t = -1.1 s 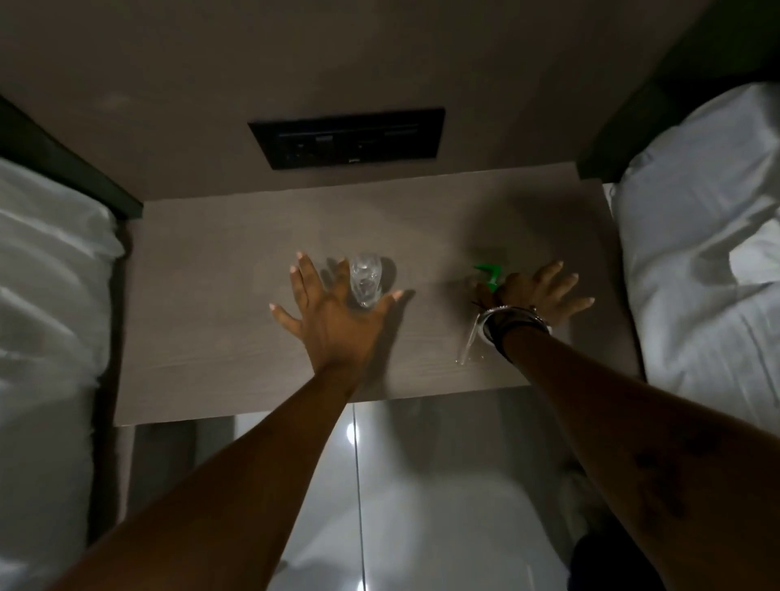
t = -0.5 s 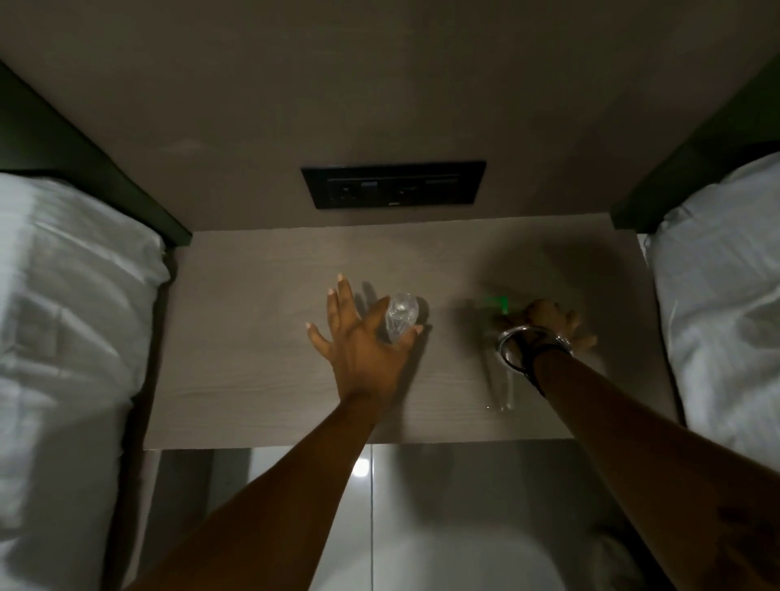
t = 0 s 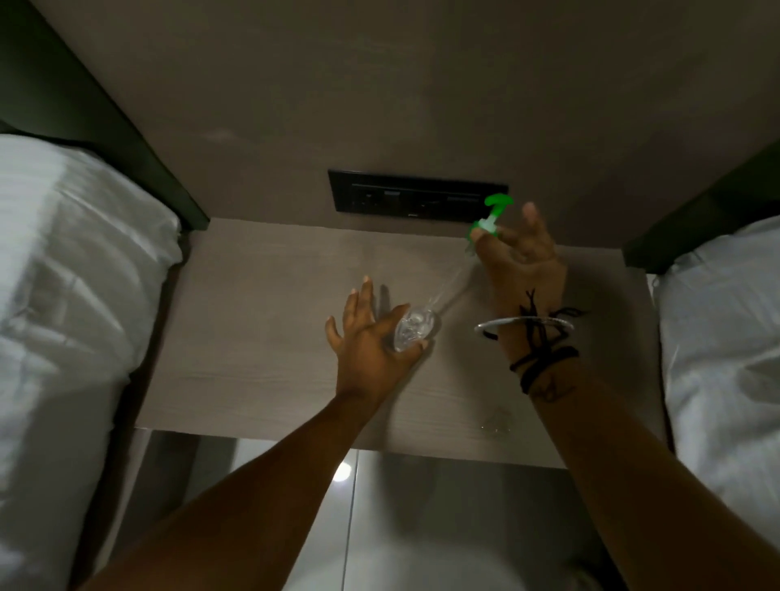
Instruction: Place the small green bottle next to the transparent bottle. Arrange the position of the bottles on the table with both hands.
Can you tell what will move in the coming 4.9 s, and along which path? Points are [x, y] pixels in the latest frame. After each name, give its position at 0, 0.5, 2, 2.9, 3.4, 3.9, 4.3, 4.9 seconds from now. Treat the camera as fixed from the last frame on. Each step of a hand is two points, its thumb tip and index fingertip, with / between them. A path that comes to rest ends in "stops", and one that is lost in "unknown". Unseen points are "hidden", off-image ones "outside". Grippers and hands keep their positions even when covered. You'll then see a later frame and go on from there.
small transparent bottle: [413, 329] [429, 336] [434, 331] [430, 329] stops
green pump cap with tube: [485, 227] [439, 314] [448, 305] stops
left hand: [430, 342]/[409, 307] [454, 334]/[438, 308] [451, 341]/[440, 303] [451, 342]/[442, 299] stops
right hand: [471, 228]/[478, 226] [437, 328]/[449, 306] [441, 320]/[442, 276] [430, 324]/[442, 288] [423, 323]/[459, 284] [425, 327]/[447, 283] [433, 327]/[446, 288] [443, 323]/[453, 306]

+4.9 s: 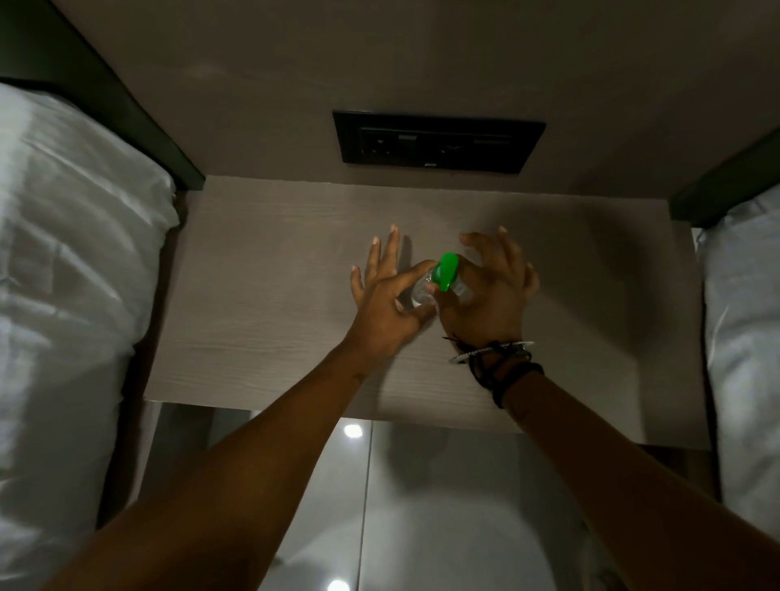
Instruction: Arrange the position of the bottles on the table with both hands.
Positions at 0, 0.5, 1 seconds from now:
left hand: [440, 306]/[437, 261] [427, 302]/[434, 244] [418, 311]/[437, 239]
right hand: [436, 288]/[447, 268] [418, 267]/[452, 282] [425, 274]/[465, 275]

